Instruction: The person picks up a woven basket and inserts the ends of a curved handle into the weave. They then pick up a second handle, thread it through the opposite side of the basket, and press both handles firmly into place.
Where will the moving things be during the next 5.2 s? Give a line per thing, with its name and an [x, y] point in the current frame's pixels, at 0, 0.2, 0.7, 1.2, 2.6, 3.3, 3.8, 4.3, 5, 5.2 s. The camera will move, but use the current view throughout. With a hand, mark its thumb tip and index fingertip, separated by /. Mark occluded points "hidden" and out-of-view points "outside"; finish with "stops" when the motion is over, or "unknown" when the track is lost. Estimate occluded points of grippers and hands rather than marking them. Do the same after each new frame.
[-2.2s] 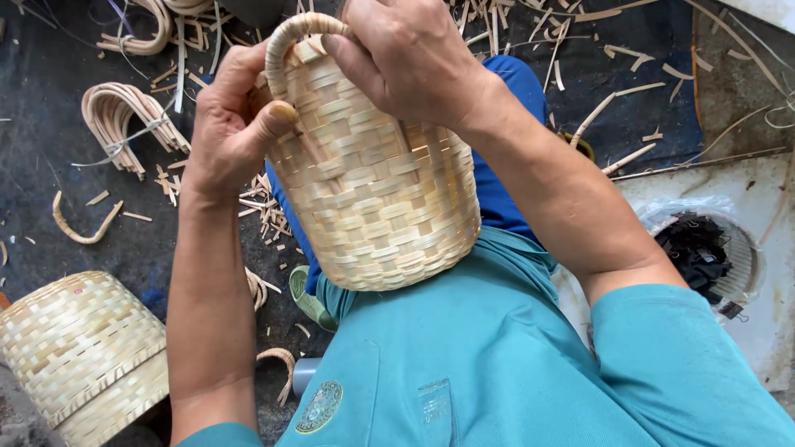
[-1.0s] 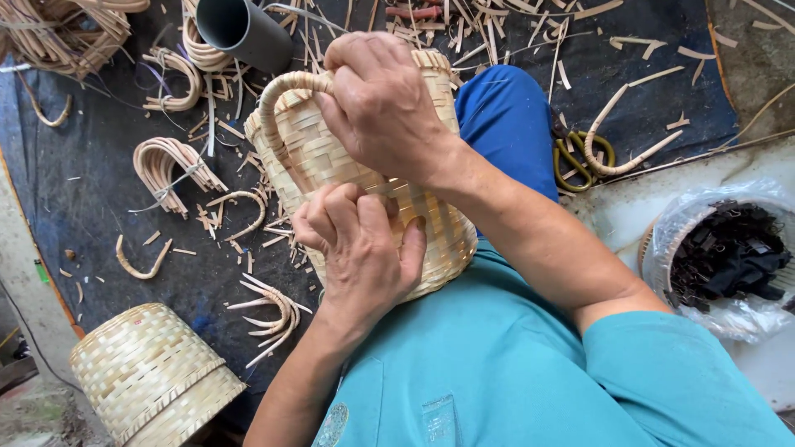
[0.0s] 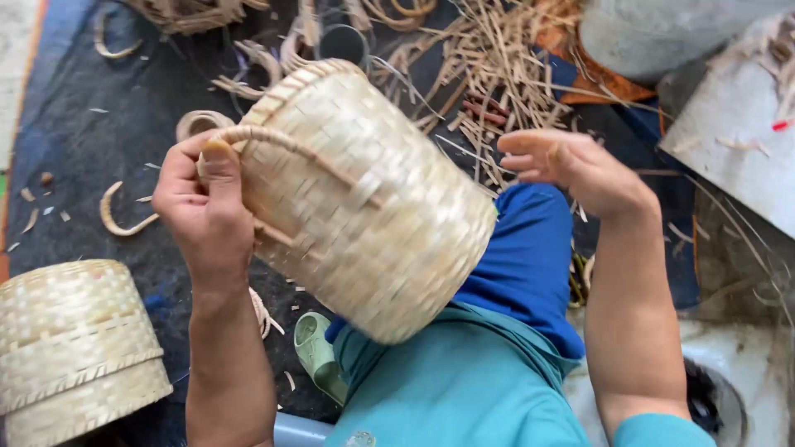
woven bamboo basket: [360, 201] [361, 148] [487, 219] [481, 229] [467, 220] [468, 228] [467, 225] [466, 228] stops
curved rattan handle: [273, 180] [273, 160] [428, 249] [435, 258] [418, 221] [420, 226] [422, 240] [423, 235] [424, 254] [425, 260]
left hand: [224, 150]/[237, 150] [217, 151]/[226, 126] [397, 252]/[388, 213] [417, 242]/[403, 239] [422, 272]/[412, 247] [426, 273]/[416, 254] [425, 294]/[413, 271] [430, 281]/[414, 263] [393, 279]/[361, 235] [417, 258]/[383, 237]
right hand: [554, 153]/[506, 142] [535, 153]/[484, 119] [565, 161]/[537, 159] [529, 180]/[505, 160] [504, 144]/[477, 145] [502, 153]/[482, 149] [512, 159]/[488, 150] [497, 158]/[477, 151] [535, 169]/[512, 161] [526, 177]/[502, 166]

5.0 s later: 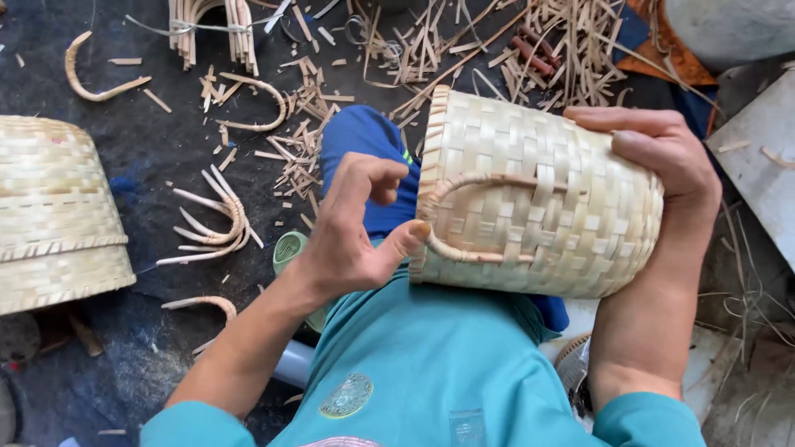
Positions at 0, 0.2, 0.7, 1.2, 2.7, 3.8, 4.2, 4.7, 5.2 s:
woven bamboo basket: [537, 199] [523, 198] [513, 204] [512, 206] [542, 204] [423, 186] [345, 137] [339, 156] [362, 182]
curved rattan handle: [478, 216] [469, 221] [452, 226] [451, 228] [498, 216] hidden hidden hidden hidden
curved rattan handle: hidden hidden hidden hidden hidden [714, 332] [612, 249] [629, 236] [627, 256]
left hand: [433, 235]/[405, 172] [464, 216]/[423, 179] [451, 194]/[431, 194] [446, 199]/[421, 197] [438, 209]/[453, 164] [420, 87]/[413, 80] [232, 124]/[247, 102] [212, 108]/[223, 98] [235, 146]/[231, 147]
right hand: [621, 144]/[590, 126] [601, 151]/[573, 128] [590, 160]/[564, 134] [588, 164]/[564, 138] [643, 150]/[600, 120] [609, 202]/[610, 170] [579, 272]/[590, 266] [608, 266]/[611, 265] [637, 246]/[642, 235]

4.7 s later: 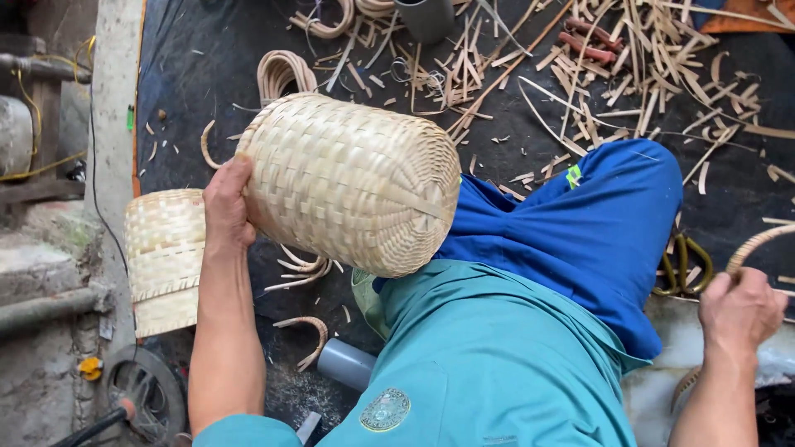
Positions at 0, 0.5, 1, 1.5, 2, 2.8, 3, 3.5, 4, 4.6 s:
woven bamboo basket: [348, 184] [354, 202] [416, 232] [444, 240] [444, 238] [446, 221] [448, 217] [437, 216] stops
curved rattan handle: [753, 248] [748, 275] [662, 242] [462, 163] [453, 160] [453, 141] [451, 137] [453, 134] [478, 86] [468, 102]
left hand: [241, 158]/[255, 151] [251, 183]/[252, 184] [343, 159]/[339, 153] [396, 168]/[423, 129] [420, 218]/[425, 122] [421, 204]/[412, 90] [423, 199]/[409, 86] [415, 245]/[404, 203] [443, 254]/[414, 206] [442, 247]/[410, 195]
right hand: [724, 290]/[731, 289] [761, 260]/[768, 246] unknown

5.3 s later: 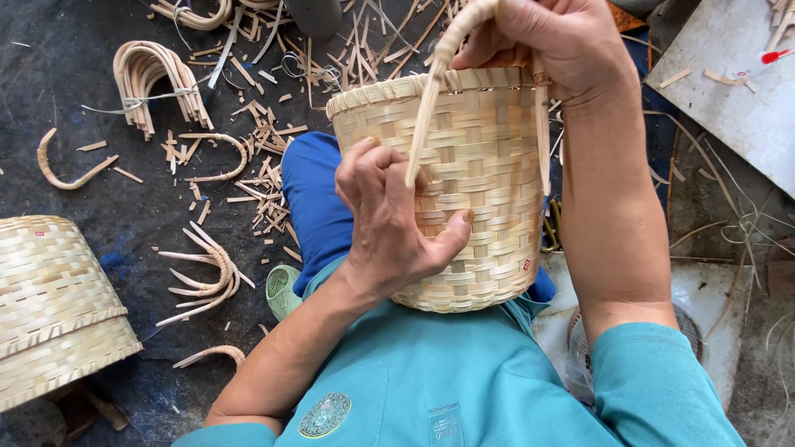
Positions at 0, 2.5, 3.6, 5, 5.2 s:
woven bamboo basket: [445, 190] [463, 193] [461, 194] [444, 189] [442, 188]
curved rattan handle: [482, 65] [517, 110] [461, 105] [425, 93] [426, 94]
left hand: [463, 218]/[421, 172] [486, 239]/[441, 202] [428, 46]/[432, 79] [396, 38]/[413, 70] [396, 36]/[414, 68]
right hand: [505, 17]/[478, 34] [472, 87]/[462, 84] [515, 178]/[505, 159] [473, 152]/[490, 137] [473, 149]/[489, 135]

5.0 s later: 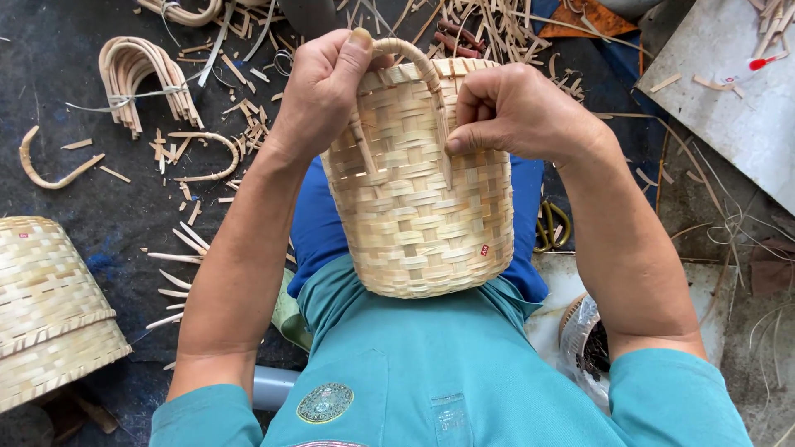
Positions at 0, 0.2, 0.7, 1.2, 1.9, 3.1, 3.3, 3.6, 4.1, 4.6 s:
woven bamboo basket: [420, 184] [418, 182] [419, 190] [430, 197] [427, 195] [436, 182] [436, 172] [441, 166] [451, 159] [451, 157]
curved rattan handle: [397, 89] [398, 90] [396, 99] [430, 88] [394, 92] [398, 71] [390, 64] [393, 60] [400, 61] [403, 59]
left hand: [365, 35]/[386, 67] [365, 34]/[386, 65] [364, 43]/[384, 74] [370, 53]/[406, 80] [334, 47]/[403, 64] [435, 164]/[411, 134] [454, 206]/[441, 171] [460, 202]/[449, 161] [462, 196]/[451, 161] [459, 194]/[446, 153]
right hand: [447, 147]/[464, 132] [448, 144]/[463, 129] [447, 146]/[460, 133] [443, 100]/[454, 58] [409, 67]/[428, 65] [415, 39]/[428, 44] [406, 37]/[427, 44] [408, 35]/[432, 42] [406, 33]/[431, 39] [415, 35]/[434, 37]

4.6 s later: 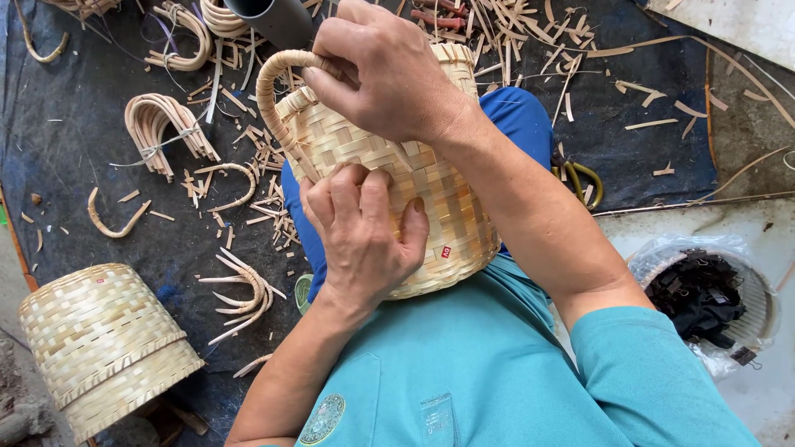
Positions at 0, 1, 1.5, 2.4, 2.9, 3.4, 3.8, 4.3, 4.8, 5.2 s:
woven bamboo basket: [391, 174] [393, 178] [384, 176] [374, 180] [386, 164] [393, 157] [395, 156] [381, 189] [375, 202] [371, 203]
curved rattan handle: [313, 97] [315, 96] [318, 95] [335, 108] [332, 102] [337, 100] [340, 101] [333, 111] [366, 142] [363, 153]
left hand: [415, 206]/[384, 172] [421, 206]/[385, 172] [413, 203]/[380, 174] [301, 100]/[286, 76] [437, 228]/[403, 194] [438, 223]/[410, 191] [444, 224]/[406, 195] [296, 122]/[281, 83] [348, 174]/[332, 99] [347, 182]/[329, 106]
right hand: [316, 71]/[336, 65] [320, 70]/[352, 65] [347, 80]/[364, 81] [339, 87]/[369, 91] [338, 72]/[359, 79] [342, 74]/[364, 81] [350, 81]/[369, 83] [350, 100]/[370, 95] [319, 134]/[311, 123] [325, 153]/[314, 147]

